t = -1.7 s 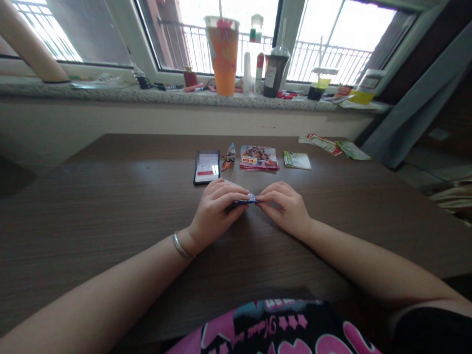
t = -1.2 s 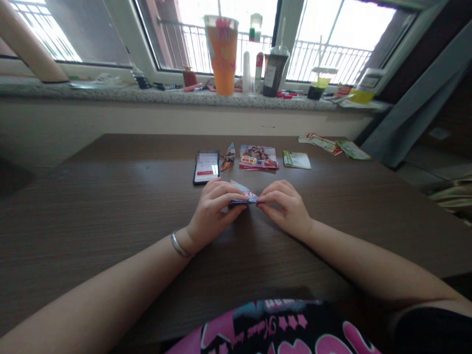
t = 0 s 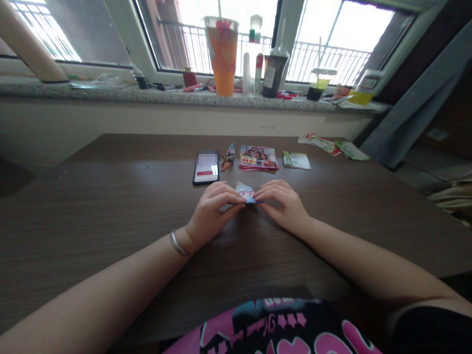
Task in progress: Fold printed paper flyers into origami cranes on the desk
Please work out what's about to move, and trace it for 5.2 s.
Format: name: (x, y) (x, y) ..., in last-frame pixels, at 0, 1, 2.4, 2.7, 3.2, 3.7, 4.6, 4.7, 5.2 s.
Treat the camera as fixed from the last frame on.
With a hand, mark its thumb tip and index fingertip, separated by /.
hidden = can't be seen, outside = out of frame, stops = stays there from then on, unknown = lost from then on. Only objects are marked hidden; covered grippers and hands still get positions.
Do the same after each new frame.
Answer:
left hand: (245, 206)/(244, 205) (245, 208)/(247, 209) (243, 212)/(242, 216) (242, 212)/(241, 216) (242, 212)/(241, 216) (242, 210)/(241, 216) (231, 196)/(233, 194) (230, 195)/(232, 192) (228, 192)/(228, 192)
right hand: (258, 204)/(255, 202) (257, 206)/(256, 208) (258, 204)/(256, 207) (259, 204)/(257, 206) (258, 208)/(255, 208) (260, 204)/(258, 206) (266, 199)/(266, 203) (265, 200)/(266, 204) (259, 203)/(258, 204)

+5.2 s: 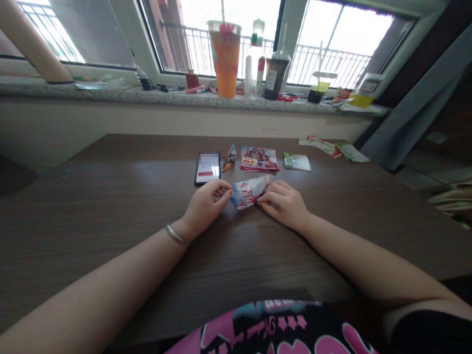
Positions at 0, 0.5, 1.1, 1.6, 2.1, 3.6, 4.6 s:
left hand: (231, 192)/(231, 191) (231, 195)/(234, 190) (237, 205)/(244, 198) (235, 202)/(237, 201) (243, 216)/(248, 217) (251, 233)/(258, 218) (249, 240)/(262, 220)
right hand: (261, 203)/(260, 204) (263, 196)/(259, 190) (258, 206)/(255, 207) (256, 212)/(254, 213) (257, 211)/(255, 211) (260, 198)/(258, 198) (266, 190)/(265, 192)

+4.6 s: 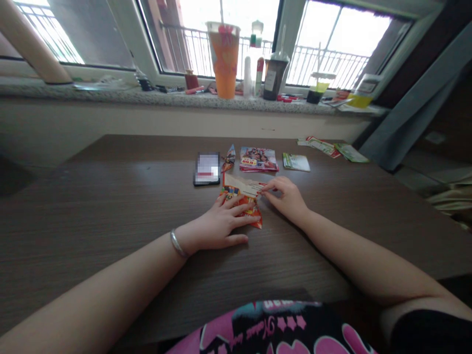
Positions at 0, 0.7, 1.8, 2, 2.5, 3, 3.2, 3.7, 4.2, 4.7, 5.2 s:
partly folded printed paper flyer: (243, 197) (244, 201) (245, 202) (245, 203) (248, 205) (245, 205) (244, 204) (243, 202) (244, 204) (245, 196) (247, 194)
left hand: (247, 240)/(261, 221) (248, 235)/(254, 212) (246, 232)/(251, 208) (245, 230)/(248, 204) (244, 222)/(248, 192) (241, 215)/(247, 186) (240, 210)/(246, 189) (244, 205)/(244, 201) (248, 211)/(249, 200) (244, 203)/(243, 194) (242, 201)/(239, 196)
right hand: (264, 191)/(263, 193) (262, 198)/(261, 197) (261, 200)/(265, 200) (261, 201)/(264, 200) (260, 200)/(263, 200) (259, 204)/(256, 205) (258, 205)/(254, 205) (256, 206)/(253, 204) (256, 205)/(255, 204) (259, 203)/(257, 203) (259, 202)/(258, 203)

